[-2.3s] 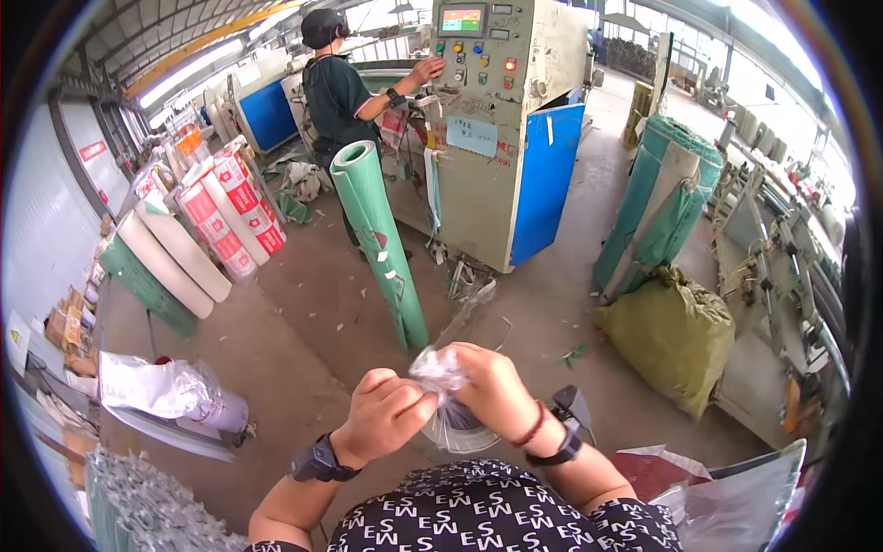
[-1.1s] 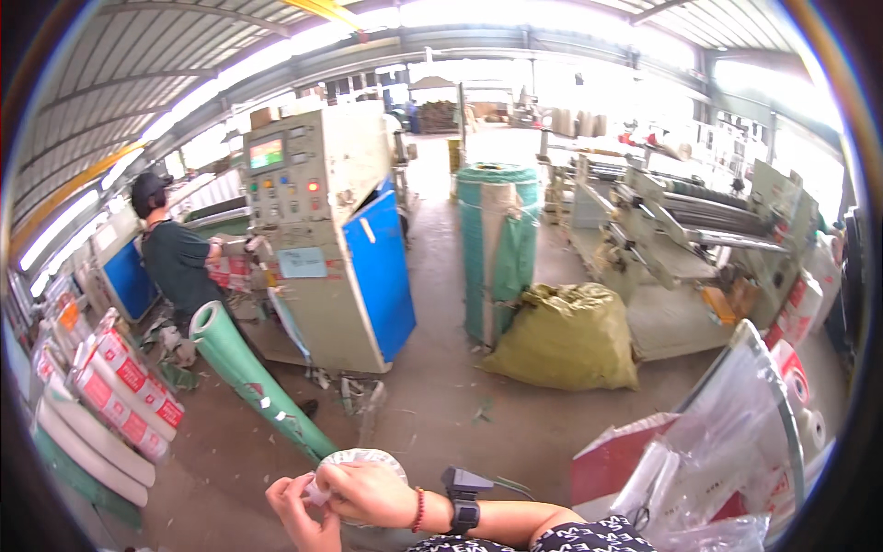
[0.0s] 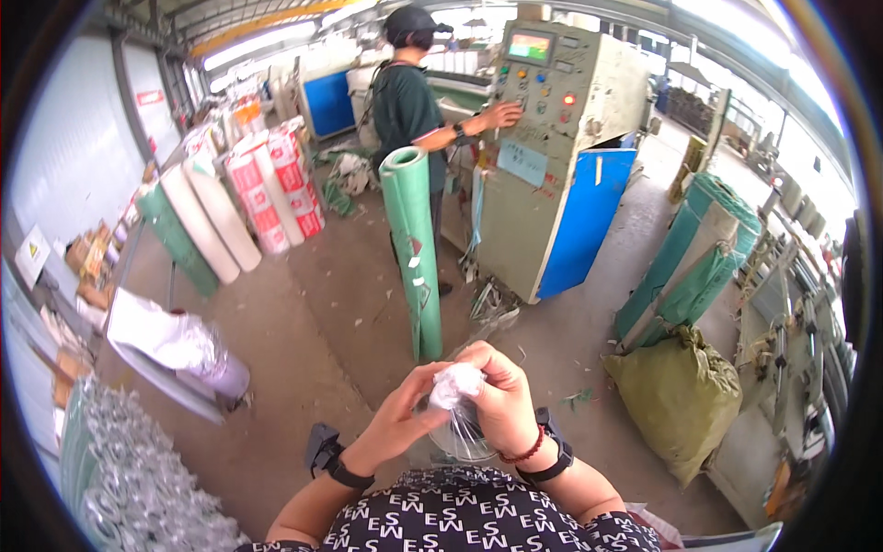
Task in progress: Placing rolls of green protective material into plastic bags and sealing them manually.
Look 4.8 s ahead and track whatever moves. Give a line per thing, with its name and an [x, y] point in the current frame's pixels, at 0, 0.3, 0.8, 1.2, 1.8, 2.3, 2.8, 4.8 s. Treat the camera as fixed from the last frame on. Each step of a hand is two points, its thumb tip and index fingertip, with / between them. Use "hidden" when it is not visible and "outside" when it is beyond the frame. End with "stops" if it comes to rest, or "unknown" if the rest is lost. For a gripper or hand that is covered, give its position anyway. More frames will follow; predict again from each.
green roll in clear plastic bag: [465, 425] [439, 417] [388, 412] [373, 390] [170, 500] hidden hidden hidden
left hand: [444, 408]/[446, 376] [446, 426]/[442, 380] [372, 452]/[394, 449] [391, 466]/[382, 459] [249, 540]/[241, 502] unknown
right hand: [457, 386]/[456, 377] [455, 417]/[446, 377] [341, 400]/[332, 400] unknown

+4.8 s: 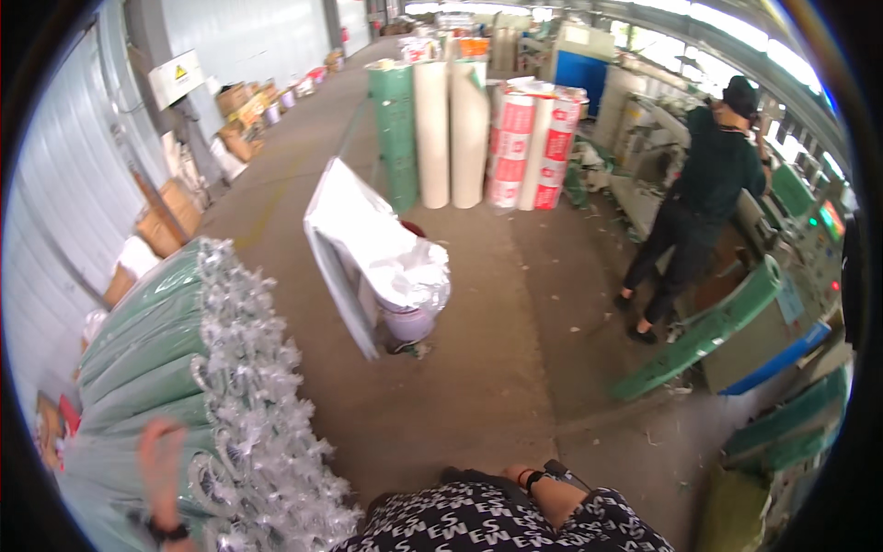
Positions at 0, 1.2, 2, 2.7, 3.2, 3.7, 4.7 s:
green roll of protective material: [706, 334] [706, 334] [706, 334] [706, 334] [706, 334] [724, 322] [726, 442]
long clear plastic bag: hidden [367, 257] [468, 360] [642, 376] [694, 332] [572, 542] [742, 391]
left hand: [176, 439]/[172, 431] [389, 273]/[390, 277] [532, 408]/[532, 407] [621, 346]/[629, 351] [707, 287]/[709, 289] [756, 302]/[758, 286] [726, 374]/[739, 349]
right hand: [499, 480]/[507, 479] [486, 355]/[483, 361] [530, 422]/[539, 407] [664, 403]/[657, 398] [711, 373]/[700, 375] unknown

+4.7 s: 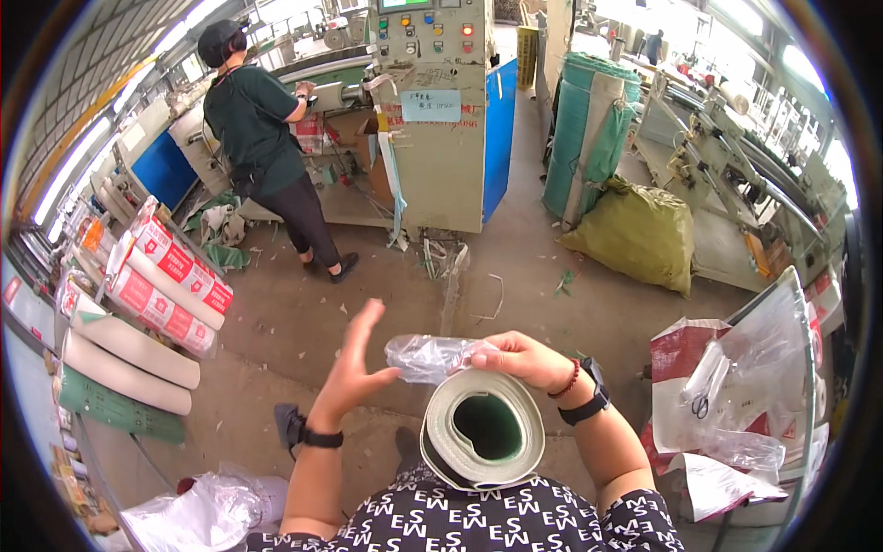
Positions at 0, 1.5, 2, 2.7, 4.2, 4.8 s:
green roll of protective material: [481, 431] [303, 475] [401, 386] [383, 406] outside outside
long clear plastic bag: [435, 359] [257, 463] [353, 351] [373, 394] outside [285, 542]
left hand: [398, 365]/[386, 314] [393, 459]/[394, 461] [412, 421]/[406, 434] [300, 405]/[293, 406] [181, 499]/[212, 474] [277, 544]/[383, 520]
right hand: [477, 358]/[456, 364] [430, 432]/[430, 435] [432, 379]/[434, 386] [377, 317]/[378, 325] [208, 521]/[141, 464] [209, 469]/[257, 509]

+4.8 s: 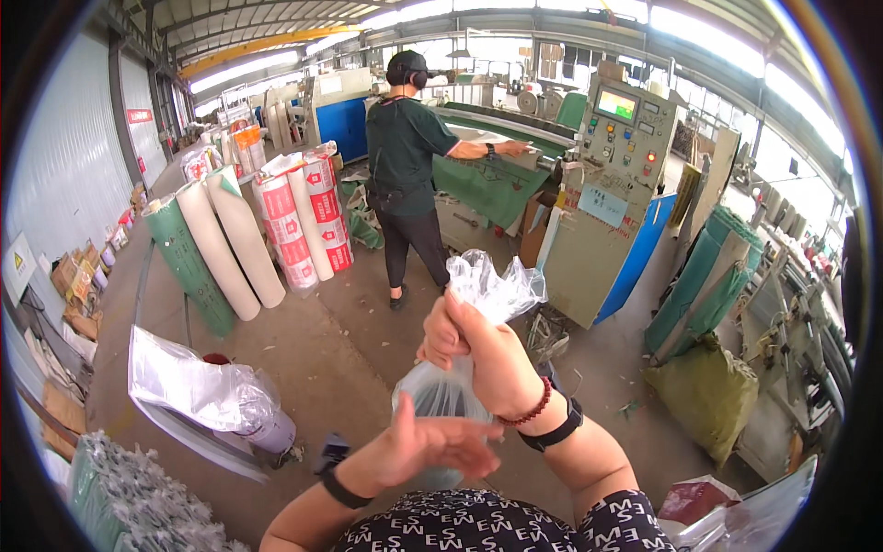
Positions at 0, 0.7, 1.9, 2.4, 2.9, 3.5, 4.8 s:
green roll of protective material: [439, 421] [474, 412] [499, 459] [500, 451] [504, 443] [506, 449] [516, 456]
long clear plastic bag: [448, 379] [475, 412] [499, 446] [500, 438] [504, 430] [506, 439] [517, 448]
left hand: [408, 395]/[490, 427] [456, 436]/[456, 438] [484, 447]/[497, 405] [487, 430]/[501, 388] [495, 423]/[509, 385] [495, 416]/[502, 396] [506, 422]/[505, 406]
right hand: [456, 293]/[454, 343] [489, 473]/[468, 466] [503, 431]/[516, 409] [505, 430]/[515, 414] [508, 424]/[510, 404] [517, 430]/[513, 405] [518, 434]/[517, 421]

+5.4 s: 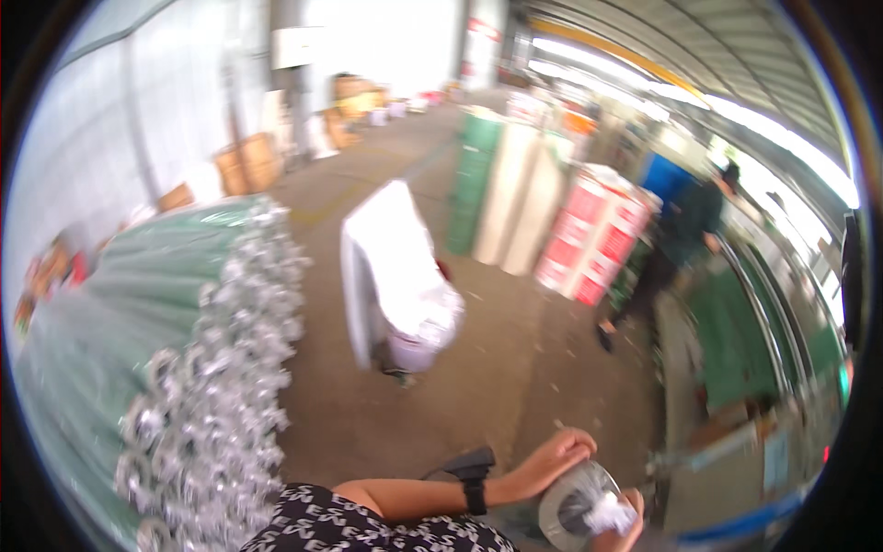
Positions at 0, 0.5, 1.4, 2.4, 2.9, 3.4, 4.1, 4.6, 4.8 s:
green roll of protective material: [573, 508] [521, 481] [275, 518] hidden hidden [83, 482] [108, 344] hidden hidden
long clear plastic bag: [586, 506] [543, 474] [275, 518] hidden hidden [83, 482] [108, 344] hidden hidden
left hand: [579, 452]/[585, 453] [441, 480]/[461, 483] [276, 520]/[318, 480] unknown
right hand: [612, 509]/[610, 495] [634, 493]/[627, 485] outside outside outside outside [404, 475]/[405, 474] [476, 489]/[472, 495] [464, 453]/[459, 458]

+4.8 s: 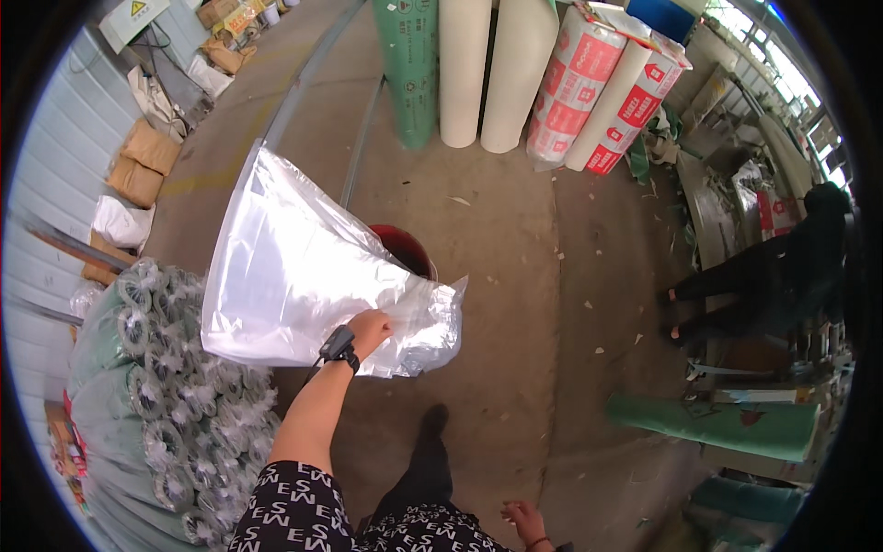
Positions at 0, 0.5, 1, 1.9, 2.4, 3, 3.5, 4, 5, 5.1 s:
long clear plastic bag: [324, 283] [300, 288] [180, 526] outside outside [758, 536] [755, 516] outside hidden hidden
green roll of protective material: [717, 422] [717, 422] [717, 422] [717, 422] [717, 422] [717, 422] [717, 422] [742, 431] [747, 540] [747, 540]
left hand: [389, 336]/[384, 325] [261, 299]/[270, 297] [153, 545]/[145, 533] outside [688, 496]/[691, 493] [721, 479]/[725, 474] [774, 459]/[785, 449] [763, 480]/[778, 465] [747, 484]/[747, 479] [748, 497]/[745, 494]
right hand: [512, 506]/[506, 505] [516, 482]/[514, 480] [488, 537]/[485, 530] outside [678, 541]/[679, 534] [720, 538]/[728, 519] [727, 534]/[723, 539] unknown

